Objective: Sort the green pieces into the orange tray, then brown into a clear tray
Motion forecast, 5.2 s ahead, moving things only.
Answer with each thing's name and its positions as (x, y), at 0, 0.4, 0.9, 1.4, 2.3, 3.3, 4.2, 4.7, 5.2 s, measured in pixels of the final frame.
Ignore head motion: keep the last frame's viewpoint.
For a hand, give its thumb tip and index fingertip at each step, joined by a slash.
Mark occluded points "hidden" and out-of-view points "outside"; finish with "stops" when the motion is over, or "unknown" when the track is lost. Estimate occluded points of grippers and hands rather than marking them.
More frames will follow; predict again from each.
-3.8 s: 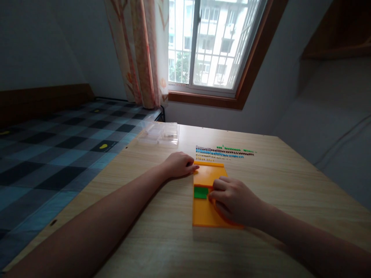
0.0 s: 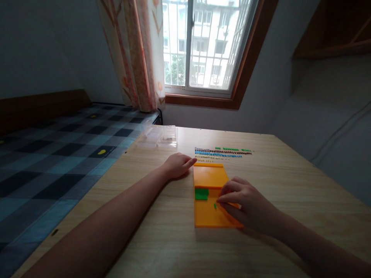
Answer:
small green piece: (215, 206) (210, 200) (208, 197) (207, 196) hidden hidden hidden hidden hidden
right hand: (222, 203)/(217, 208) (221, 204)/(210, 205) (219, 202)/(208, 202) (215, 201)/(209, 204) (239, 152)/(234, 149) (224, 147)/(223, 147) (226, 147)/(223, 147) (223, 147)/(221, 146) (221, 147)/(221, 147)

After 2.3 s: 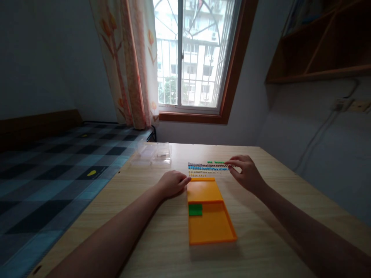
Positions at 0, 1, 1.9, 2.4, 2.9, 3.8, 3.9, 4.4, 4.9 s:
small green piece: hidden (216, 162) (216, 163) (215, 162) (215, 162) (217, 193) (216, 210) (213, 222) (202, 213)
right hand: (230, 166)/(224, 164) (217, 162)/(216, 161) (219, 162)/(216, 161) (216, 161)/(214, 161) (214, 161)/(214, 161) (219, 191)/(217, 193) (218, 210)/(215, 213) (223, 217)/(214, 222) (213, 214)/(203, 213)

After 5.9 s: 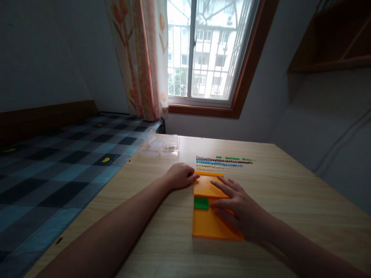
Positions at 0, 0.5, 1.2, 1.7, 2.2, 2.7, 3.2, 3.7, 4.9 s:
small green piece: hidden hidden hidden hidden hidden hidden (225, 157) (226, 157) (217, 215)
left hand: (198, 176)/(189, 180) (197, 176)/(189, 180) (196, 176)/(190, 179) (196, 175)/(189, 179) (196, 175)/(189, 180) (189, 170)/(189, 174) (184, 170)/(187, 174) stops
right hand: (218, 208)/(210, 208) (247, 170)/(242, 169) (249, 165)/(246, 165) (253, 162)/(249, 163) (247, 150)/(248, 150) (245, 145)/(247, 145) (224, 149)/(223, 148) (227, 156)/(226, 156) (223, 217)/(226, 226)

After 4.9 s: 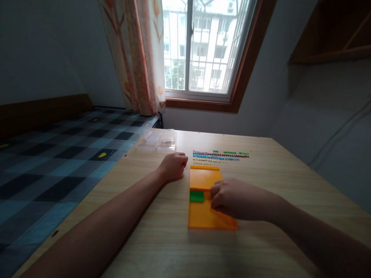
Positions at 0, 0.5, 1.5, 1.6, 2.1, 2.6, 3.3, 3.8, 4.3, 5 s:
small green piece: (212, 208) (211, 211) (203, 200) stops
left hand: (181, 165)/(183, 169) (181, 166)/(183, 169) (181, 166)/(184, 170) (182, 166)/(184, 170) (181, 167)/(184, 170) (182, 168)/(184, 171) (187, 170)/(184, 174) (189, 173)/(185, 177) stops
right hand: (217, 209)/(219, 218) (217, 211)/(218, 216) (207, 201)/(208, 205) (207, 199)/(208, 204) (206, 198)/(208, 203) (208, 197)/(208, 201) (207, 201)/(209, 202) stops

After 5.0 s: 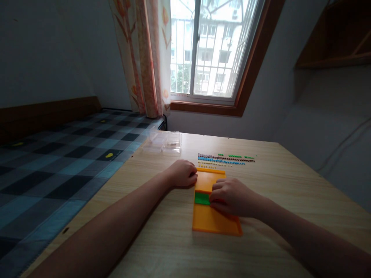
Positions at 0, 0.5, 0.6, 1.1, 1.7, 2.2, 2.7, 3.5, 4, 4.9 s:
small green piece: hidden hidden hidden (222, 154) (222, 154) (223, 154) (225, 148) (217, 197) (211, 202) (210, 203)
left hand: (196, 177)/(190, 180) (195, 177)/(190, 180) (195, 177)/(190, 180) (195, 172)/(189, 177) stops
right hand: (211, 204)/(213, 207) (212, 199)/(216, 201) (213, 192)/(217, 195) (233, 155)/(234, 160) (222, 151)/(221, 150) (223, 154)/(222, 154) (225, 148)/(224, 149) (222, 197)/(222, 199) (221, 204)/(218, 206) (219, 201)/(216, 202)

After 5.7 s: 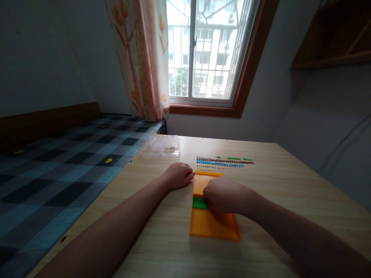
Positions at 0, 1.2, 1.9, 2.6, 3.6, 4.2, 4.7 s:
right hand: (215, 202)/(214, 201) (210, 203)/(210, 204) (206, 204)/(209, 205) (222, 198)/(217, 198) (208, 202)/(214, 198) stops

